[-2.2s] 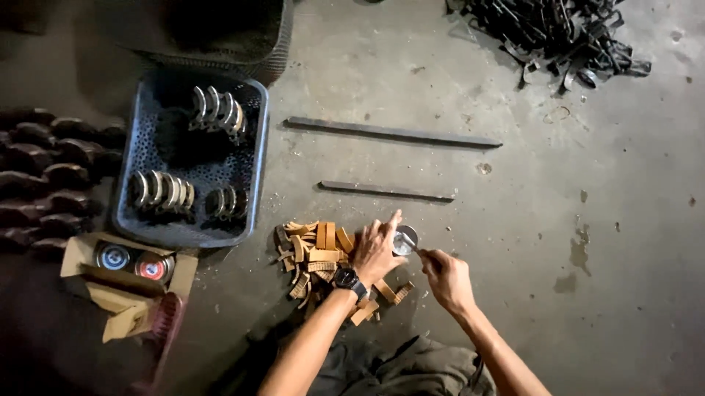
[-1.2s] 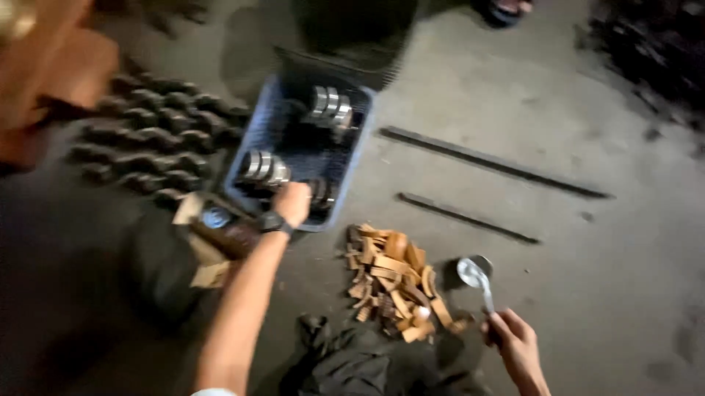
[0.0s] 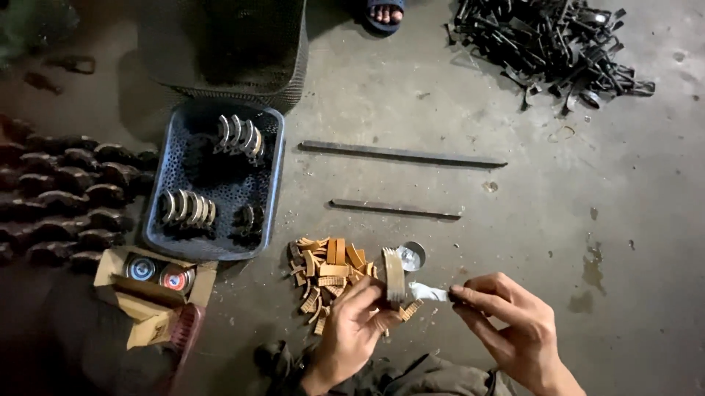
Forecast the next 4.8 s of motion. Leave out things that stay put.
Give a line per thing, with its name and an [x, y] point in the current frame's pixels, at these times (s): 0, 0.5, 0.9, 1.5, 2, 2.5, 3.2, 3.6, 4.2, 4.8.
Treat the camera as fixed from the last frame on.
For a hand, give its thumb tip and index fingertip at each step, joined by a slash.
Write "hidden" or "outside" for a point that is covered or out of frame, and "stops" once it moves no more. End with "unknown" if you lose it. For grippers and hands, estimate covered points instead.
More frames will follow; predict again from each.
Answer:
small metal spatula: [443, 295] [436, 298] [435, 303] [442, 315] [449, 311] [448, 325] [448, 313] [458, 308] [468, 285] [480, 319]
curved metal brake shoe: [393, 276] [400, 289] [412, 296] [408, 293] [414, 296] [409, 293] [425, 310] [430, 324] [420, 309] [473, 168]
left hand: [401, 315]/[396, 301] [407, 325]/[399, 317] [415, 334]/[410, 317] [412, 330]/[400, 321] [417, 334]/[402, 322] [413, 330]/[406, 320] [421, 350]/[408, 330] [417, 364]/[410, 343] [414, 347]/[417, 332] [466, 187]/[464, 179]
right hand: [458, 305]/[454, 284] [454, 308]/[450, 291] [456, 313]/[446, 293] [463, 328]/[457, 310] [463, 321]/[465, 314] [467, 329]/[469, 330] [461, 321]/[462, 313] [470, 312]/[469, 321] [473, 301]/[476, 289] [483, 331]/[479, 326]

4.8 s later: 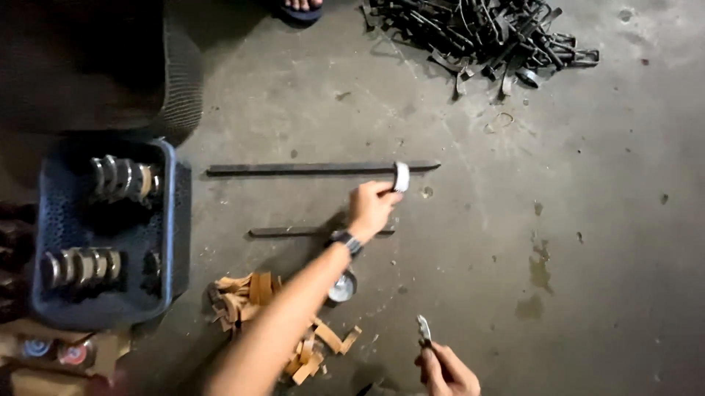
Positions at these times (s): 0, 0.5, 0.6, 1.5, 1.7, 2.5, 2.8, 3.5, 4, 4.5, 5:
small metal spatula: [426, 337] [459, 332] [459, 323] [347, 341] [348, 341] [336, 332] [298, 361] [306, 352] [329, 335] [311, 352] [312, 343]
curved metal brake shoe: [400, 177] [423, 152] [423, 159] [423, 159] [423, 159] [423, 159] hidden hidden hidden hidden hidden
curved tan brake lining: hidden hidden hidden hidden [257, 333] [260, 316] [265, 365] [242, 387] outside [254, 375] outside
left hand: [398, 196]/[396, 188] [423, 170]/[415, 177] [411, 174]/[404, 180] [292, 322]/[291, 321] [272, 328]/[273, 324] [268, 318]/[262, 308] [287, 382]/[270, 365] [278, 390]/[253, 384] [280, 369]/[289, 347] [275, 376]/[261, 353] [298, 370]/[319, 344]
right hand: [429, 350]/[425, 345] [463, 343]/[458, 337] [463, 336]/[459, 330] [353, 355]/[356, 338] [353, 354]/[357, 338] [342, 349]/[338, 348] [307, 372]/[305, 395] [315, 367]/[319, 364] [335, 359]/[333, 348] [330, 362]/[325, 349] [319, 369]/[317, 356]

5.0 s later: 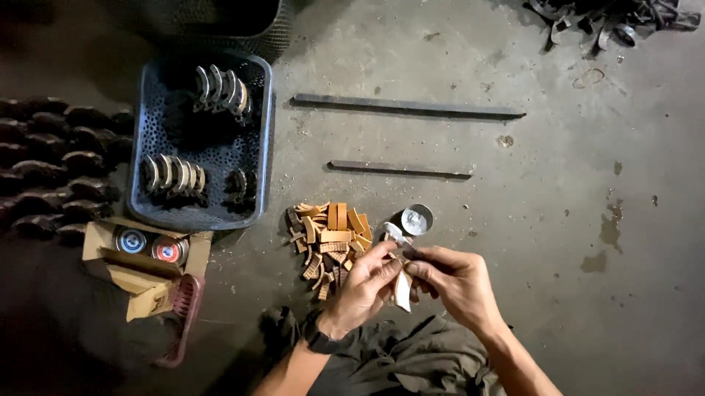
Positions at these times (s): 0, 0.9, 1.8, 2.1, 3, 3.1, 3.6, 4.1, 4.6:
small metal spatula: [405, 244] [406, 259] [463, 224] [474, 254] [469, 248] [462, 259] [459, 269] [408, 242] [427, 250]
curved tan brake lining: [402, 286] [396, 245] [408, 232] [463, 68] [457, 50] hidden hidden hidden hidden
curved tan brake lining: [404, 273] [404, 273] [404, 273] [404, 273] [404, 273] [404, 273] [401, 269] [399, 264] [386, 238]
left hand: [395, 264]/[411, 247] [391, 276]/[378, 258] [393, 263]/[380, 245] [439, 86]/[435, 75] [369, 222]/[368, 216] [391, 260]/[394, 257] [394, 278]/[390, 274] [381, 273]/[382, 264] [382, 269]/[369, 245]
right hand: [414, 266]/[409, 257] [421, 269]/[412, 278] [471, 241]/[467, 236] [485, 266]/[478, 263] [476, 259]/[478, 248] [468, 271]/[470, 260] [467, 283]/[468, 273] [416, 259]/[413, 249] [438, 265]/[425, 265]

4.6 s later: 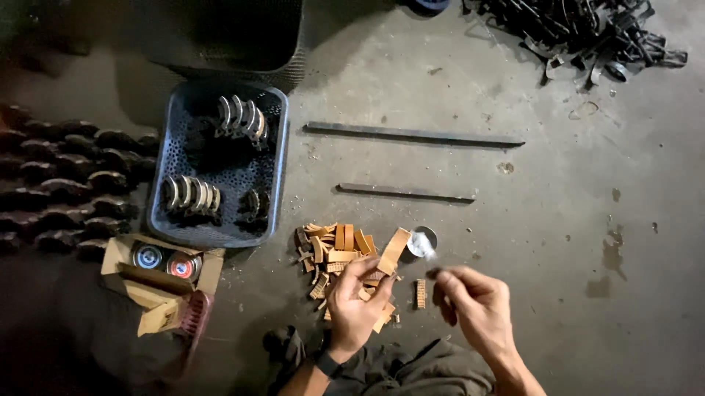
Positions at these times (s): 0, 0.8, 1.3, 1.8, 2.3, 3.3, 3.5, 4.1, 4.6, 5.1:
small metal spatula: [433, 262] [418, 261] [422, 250] [428, 234] [421, 266] [479, 244] [484, 254] [461, 260] [444, 275] [448, 273]
curved tan brake lining: [393, 251] [394, 264] [399, 295] [410, 271] [393, 257] [433, 126] [475, 86] stops
left hand: [389, 281]/[377, 258] [394, 289]/[378, 278] [385, 279]/[397, 257] [400, 293]/[390, 270] [391, 287]/[375, 275] [423, 139]/[419, 128] [464, 91]/[460, 82] [313, 153]/[311, 144] [247, 225]/[248, 220] [243, 235]/[246, 220]
right hand: [444, 276]/[431, 277] [430, 275]/[431, 270] [432, 272]/[424, 258] [437, 254]/[431, 247] [432, 275]/[428, 287] [486, 257]/[478, 255] [490, 267]/[481, 267] [468, 270]/[461, 273] [451, 289]/[453, 276] [456, 281]/[463, 266]

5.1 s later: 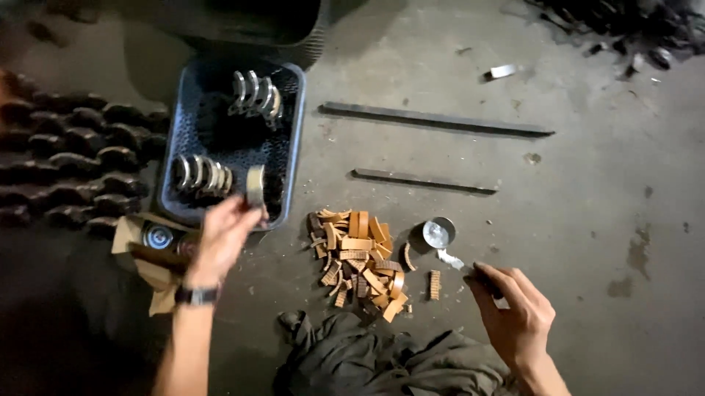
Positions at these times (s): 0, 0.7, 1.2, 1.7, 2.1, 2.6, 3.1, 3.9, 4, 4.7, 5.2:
small metal spatula: [465, 270] [457, 298] [460, 309] [461, 305] [479, 298] [463, 311] [463, 317] [488, 306] [515, 285] [522, 276] [518, 288]
curved metal brake shoe: [257, 188] [441, 276] [440, 278] [442, 282] [454, 300] [446, 292] [445, 293] [460, 320] [457, 325] [490, 152] [518, 121]
left hand: [259, 216]/[263, 201] [441, 314]/[429, 295] [435, 315]/[424, 298] [433, 321]/[423, 300] [431, 330]/[429, 315] [436, 331]/[430, 308] [435, 330]/[425, 310] [429, 352]/[432, 334] [432, 351]/[436, 335] [480, 173]/[480, 165] [514, 140]/[505, 140]
right hand: [472, 278]/[480, 264] [475, 306]/[477, 324] [484, 323]/[482, 311] [481, 317]/[478, 306] [492, 303]/[489, 312] [473, 319]/[470, 326] [480, 328]/[481, 321] [506, 311]/[503, 331] [524, 302]/[511, 312] [521, 290]/[513, 284] [516, 301]/[509, 295]

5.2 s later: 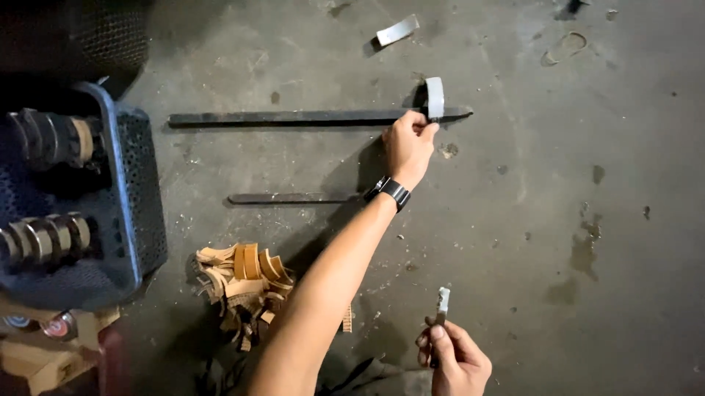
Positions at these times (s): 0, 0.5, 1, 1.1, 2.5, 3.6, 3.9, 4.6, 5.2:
small metal spatula: [442, 312] [437, 308] [323, 319] [318, 329] outside outside outside outside [350, 390]
curved metal brake shoe: [433, 99] [431, 116] stops
curved metal brake shoe: hidden hidden [160, 240] [170, 231] outside outside outside outside outside
left hand: [434, 123]/[424, 123] [291, 191]/[286, 183] [157, 257]/[148, 257] [161, 249]/[159, 247] outside outside outside outside outside
right hand: [438, 330]/[432, 321] [432, 322]/[429, 316] [334, 345]/[336, 329] [327, 351]/[326, 337] outside outside outside outside outside

